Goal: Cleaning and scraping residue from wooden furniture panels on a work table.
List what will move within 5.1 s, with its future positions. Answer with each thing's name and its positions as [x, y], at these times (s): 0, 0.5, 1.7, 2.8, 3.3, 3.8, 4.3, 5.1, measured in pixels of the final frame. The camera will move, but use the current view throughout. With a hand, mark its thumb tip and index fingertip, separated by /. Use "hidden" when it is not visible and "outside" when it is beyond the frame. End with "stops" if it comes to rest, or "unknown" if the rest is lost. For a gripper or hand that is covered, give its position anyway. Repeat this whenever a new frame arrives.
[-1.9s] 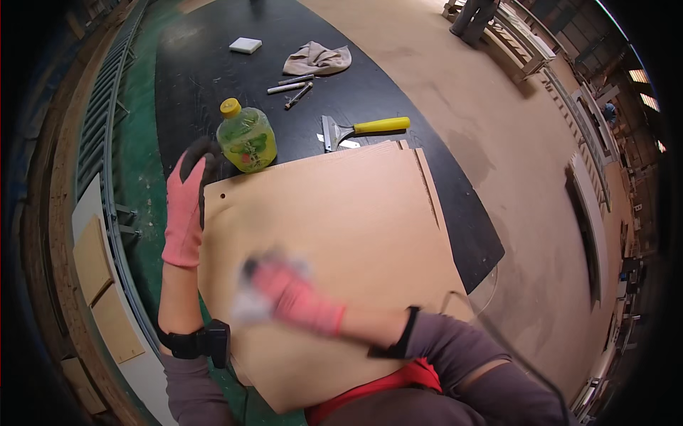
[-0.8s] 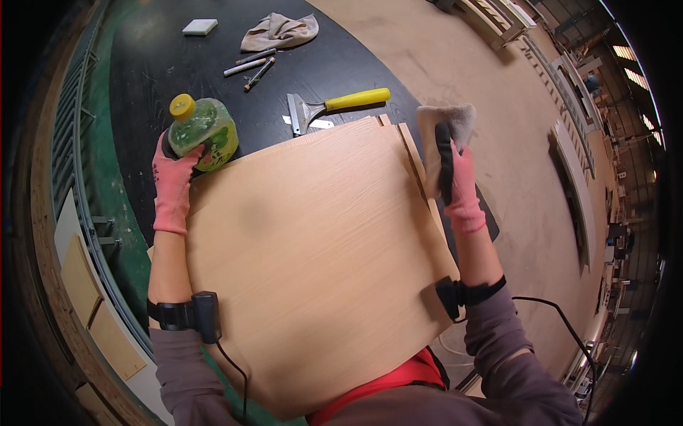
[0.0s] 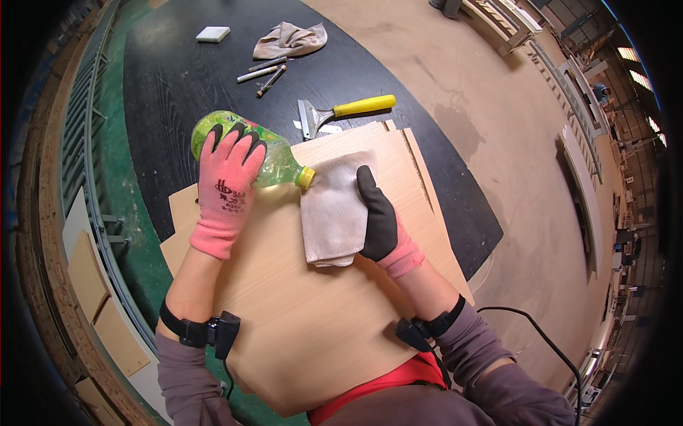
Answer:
folded whitish wiping cloth: [335, 209] [377, 174] [335, 241] [374, 190] [317, 277] [236, 276] [432, 254] [494, 289]
green plastic bottle with yellow cap: [251, 152] [242, 137] [204, 135] stops
left hand: [248, 167]/[260, 148] [235, 155]/[217, 122] [198, 214]/[174, 194] [202, 216]/[195, 194] [202, 217]/[194, 196] [179, 220]/[176, 205] [188, 219]/[186, 205] [179, 211]/[179, 199]
right hand: [365, 169]/[321, 182] [424, 136]/[371, 133] [319, 253]/[324, 208] [358, 203]/[364, 170] [301, 295]/[299, 252] [226, 294]/[218, 253] [428, 277]/[441, 246] [515, 290]/[503, 285]

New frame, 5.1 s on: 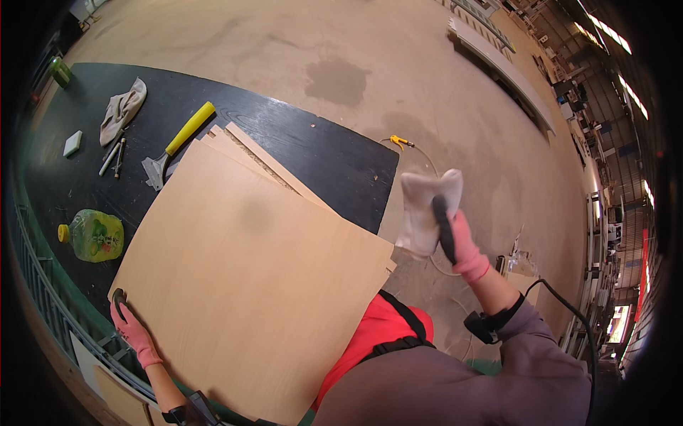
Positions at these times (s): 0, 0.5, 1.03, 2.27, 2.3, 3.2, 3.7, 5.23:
folded whitish wiping cloth: [425, 211] [257, 190] [175, 238] [79, 252] [82, 249] [114, 253] stops
dark touch-up crayon with tan tip: [120, 158] [120, 158] [120, 158] [120, 158] [120, 158] [120, 158] [126, 169] [116, 226]
left hand: [120, 304]/[116, 294] [132, 296]/[126, 288] [164, 395]/[157, 389] [159, 260]/[140, 257] [163, 255]/[144, 252] [135, 214]/[136, 203] [118, 228]/[124, 210] [129, 220]/[120, 208]
right hand: [437, 206]/[426, 205] [254, 214]/[238, 185] [169, 269]/[148, 241] [77, 256]/[58, 245] [85, 256]/[67, 246] [136, 142]/[130, 130] [133, 159]/[132, 160] [182, 157]/[178, 148]

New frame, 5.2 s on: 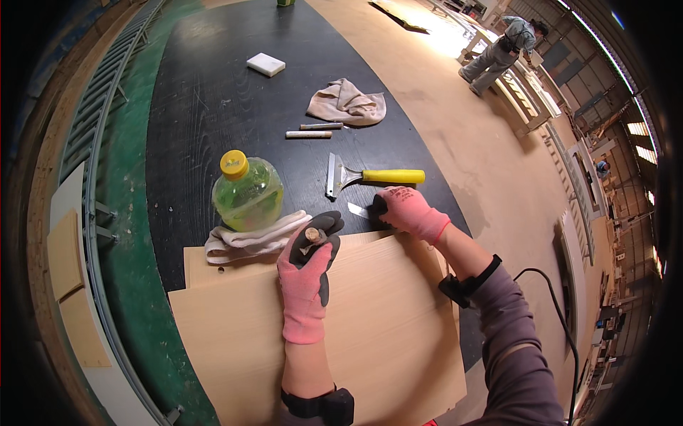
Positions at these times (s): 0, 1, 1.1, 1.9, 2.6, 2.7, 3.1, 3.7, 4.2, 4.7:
dark touch-up crayon with tan tip: [313, 239] [318, 239] [313, 237] [384, 300] [423, 390] [420, 393] [444, 420] [450, 420] [441, 420] [444, 422]
thin silver blade: [361, 211] [448, 196] [445, 192] [467, 283] [473, 356] [471, 355] [476, 351] [467, 357] hidden hidden
left hand: [330, 246]/[324, 220] [304, 230]/[321, 215] [301, 230]/[319, 214] [390, 298]/[388, 280] [434, 392]/[428, 375] [435, 396]/[428, 380] [454, 423]/[446, 410] [453, 422]/[455, 411] outside/[445, 410] outside/[448, 416]
right hand: [381, 214]/[382, 202] [446, 204]/[445, 201] [445, 201]/[443, 200] [507, 350]/[498, 347] [476, 361]/[470, 356] [472, 362]/[467, 355] [475, 355]/[467, 349] [467, 365]/[460, 354] [474, 398]/[472, 387] [468, 423]/[463, 417]

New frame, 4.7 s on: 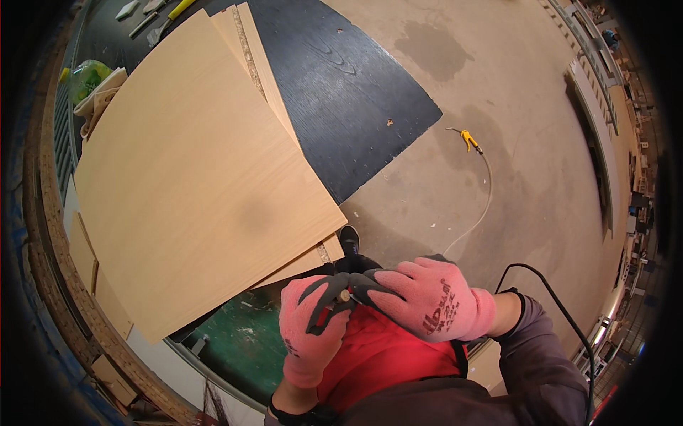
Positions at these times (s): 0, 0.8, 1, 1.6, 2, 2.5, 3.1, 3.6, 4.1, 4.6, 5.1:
dark touch-up crayon with tan tip: [343, 298] [333, 285] [337, 286] [339, 284] [335, 286] [254, 314] [259, 316] [258, 316] [259, 314] stops
thin silver blade: hidden hidden hidden hidden hidden [293, 285] [287, 284] [286, 284] [281, 282] stops
left hand: [342, 308]/[336, 283] [340, 294]/[323, 269] [344, 294]/[323, 272] [346, 293]/[324, 273] [341, 296]/[321, 275] [257, 322]/[244, 290] [266, 326]/[249, 296] [265, 327]/[247, 300] [265, 324]/[253, 297] stops
right hand: [395, 310]/[368, 292] [381, 288]/[366, 264] [381, 295]/[364, 279] [380, 294]/[358, 278] [371, 295]/[355, 278] [308, 307]/[288, 288] [292, 305]/[282, 284] [290, 305]/[281, 284] [283, 298]/[279, 285] stops

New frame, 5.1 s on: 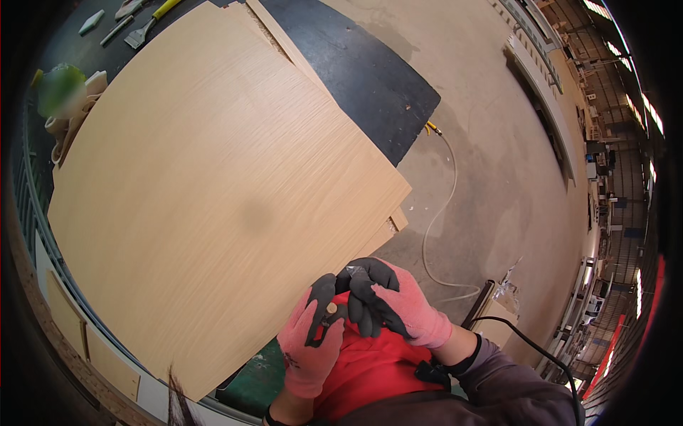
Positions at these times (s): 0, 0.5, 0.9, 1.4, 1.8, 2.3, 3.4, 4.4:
dark touch-up crayon with tan tip: [331, 310] [332, 309] [333, 309] [334, 309] [335, 310] [335, 311] [335, 309] [284, 394]
thin silver blade: [352, 271] [351, 272] [350, 268] [352, 268] [347, 269] [350, 268] [355, 268] [306, 358]
right hand: [370, 279]/[349, 278] [365, 281]/[347, 279] [365, 276]/[346, 282] [365, 276]/[344, 277] [361, 287]/[347, 271] [358, 283]/[347, 271] [363, 277]/[345, 278] [334, 366]/[305, 340]

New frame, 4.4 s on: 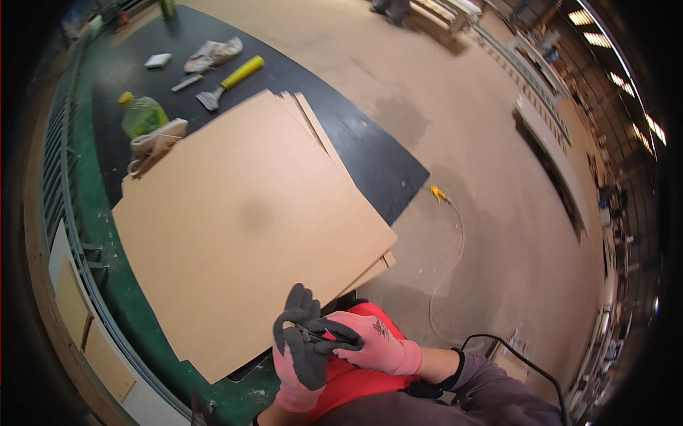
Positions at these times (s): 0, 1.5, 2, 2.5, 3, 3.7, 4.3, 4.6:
light wooden panel: [245, 234] [258, 238] [245, 228] [242, 227] [259, 230] [442, 297] [464, 395] [442, 417]
dark touch-up crayon with tan tip: [303, 331] [242, 79] [242, 79] hidden hidden hidden hidden hidden
thin silver blade: [316, 337] [258, 84] [258, 84] [258, 84] [258, 84] hidden hidden hidden
left hand: [285, 331]/[299, 305] [151, 295]/[150, 293] [145, 291]/[145, 288] [138, 291]/[141, 288] [162, 222]/[166, 206] [453, 271]/[461, 259] [528, 366]/[520, 365] [502, 391]/[496, 388]
right hand: [335, 348]/[318, 321] [357, 204]/[359, 175] [342, 209]/[362, 186] [337, 261]/[357, 239] [355, 304]/[346, 309] [442, 423]/[438, 414] outside outside

